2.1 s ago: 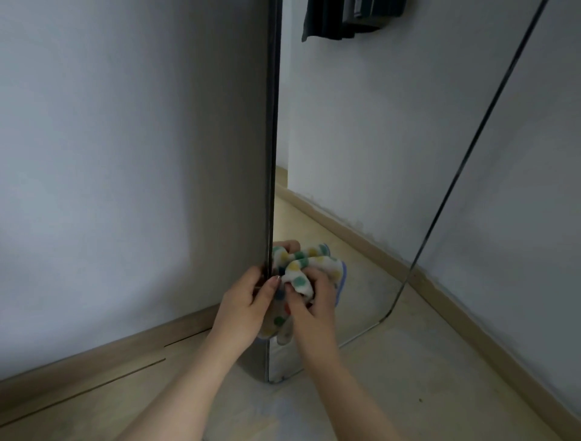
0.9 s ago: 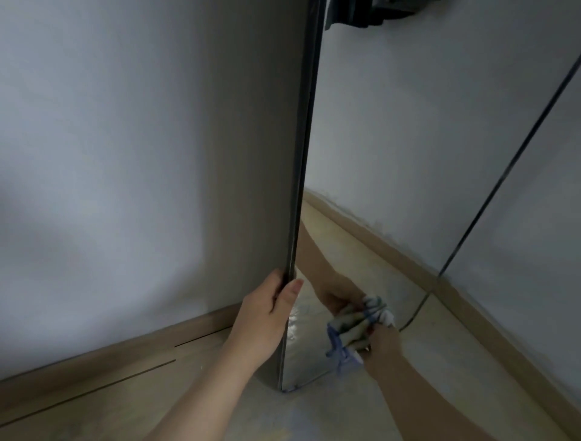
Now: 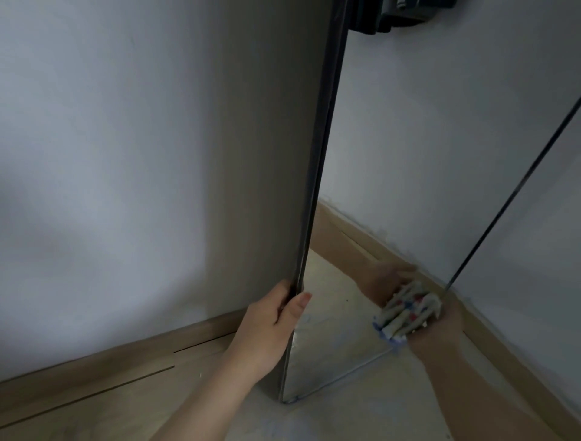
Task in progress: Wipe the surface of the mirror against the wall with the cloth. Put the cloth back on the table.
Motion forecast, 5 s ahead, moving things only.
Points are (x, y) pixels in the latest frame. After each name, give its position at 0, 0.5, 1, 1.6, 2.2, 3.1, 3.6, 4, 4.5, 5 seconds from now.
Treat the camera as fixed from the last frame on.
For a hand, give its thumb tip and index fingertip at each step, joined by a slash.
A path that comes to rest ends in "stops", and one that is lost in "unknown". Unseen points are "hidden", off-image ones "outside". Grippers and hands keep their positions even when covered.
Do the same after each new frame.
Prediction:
polka-dot cloth: (413, 316) (342, 345) (338, 295) (295, 402) (414, 313) (314, 375) (352, 291) hidden hidden hidden
left hand: (307, 295)/(303, 305) (307, 289)/(313, 294) (306, 291)/(316, 296) (306, 293)/(310, 283) (304, 306)/(312, 308) (300, 306)/(306, 313) (232, 201)/(239, 227) unknown
right hand: (442, 290)/(411, 294) (347, 332)/(358, 331) (310, 319)/(322, 288) (322, 375)/(311, 370) (408, 293)/(396, 294) (332, 352)/(329, 348) (390, 246)/(382, 238) unknown

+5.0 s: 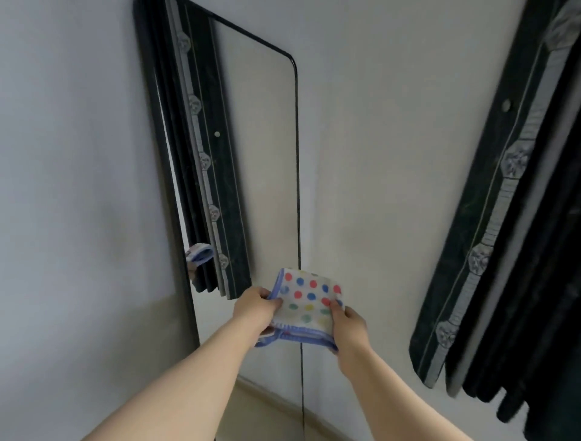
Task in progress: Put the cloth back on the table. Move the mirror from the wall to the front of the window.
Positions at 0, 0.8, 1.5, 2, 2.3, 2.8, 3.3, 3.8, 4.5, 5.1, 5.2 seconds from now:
polka-dot cloth: (307, 307) outside hidden hidden hidden hidden hidden hidden hidden hidden hidden
black-framed full-length mirror: (245, 236) (245, 236) (245, 236) (245, 236) (245, 236) (251, 269) (271, 247) (367, 262) (364, 244) (385, 237) (391, 237)
left hand: (280, 295)/(276, 297) outside unknown
right hand: (331, 299)/(324, 310) outside unknown

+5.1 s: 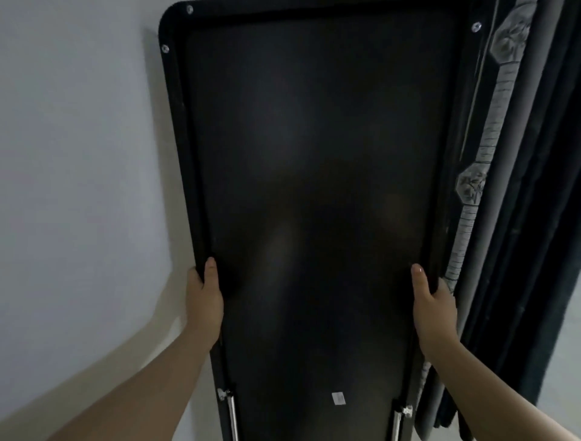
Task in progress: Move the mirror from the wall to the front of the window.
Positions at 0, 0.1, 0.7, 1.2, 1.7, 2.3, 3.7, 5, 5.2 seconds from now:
black-framed full-length mirror: (320, 273) (324, 271) (385, 280) (450, 300) outside outside outside outside outside
left hand: (209, 256)/(214, 261) (218, 257)/(223, 264) (279, 272)/(279, 282) (332, 263)/(331, 276) outside/(552, 285) outside outside outside outside
right hand: (417, 263)/(412, 266) (423, 265)/(420, 268) (487, 299)/(476, 311) (577, 344)/(556, 360) outside unknown

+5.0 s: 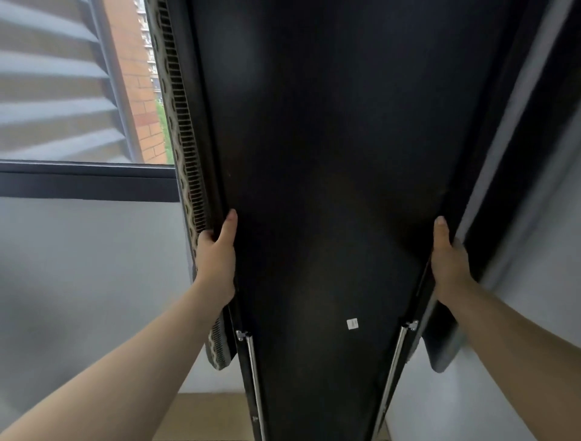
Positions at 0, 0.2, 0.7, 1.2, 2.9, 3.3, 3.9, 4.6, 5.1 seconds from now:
black-framed full-length mirror: (331, 218) (337, 208) (351, 213) (350, 211) outside outside outside outside outside
gray and black curtain with patterned trim: (513, 164) (513, 164) (513, 164) (247, 75) (551, 107) stops
left hand: (234, 207)/(230, 219) (241, 203)/(231, 204) (256, 205)/(256, 201) (220, 225)/(231, 221) (528, 248)/(541, 256) (557, 223)/(559, 229) (556, 172)/(534, 184) (496, 163)/(486, 193) unknown
right hand: (441, 214)/(433, 224) (431, 230)/(436, 233) (377, 183)/(407, 163) (226, 135)/(285, 58) outside outside outside outside outside

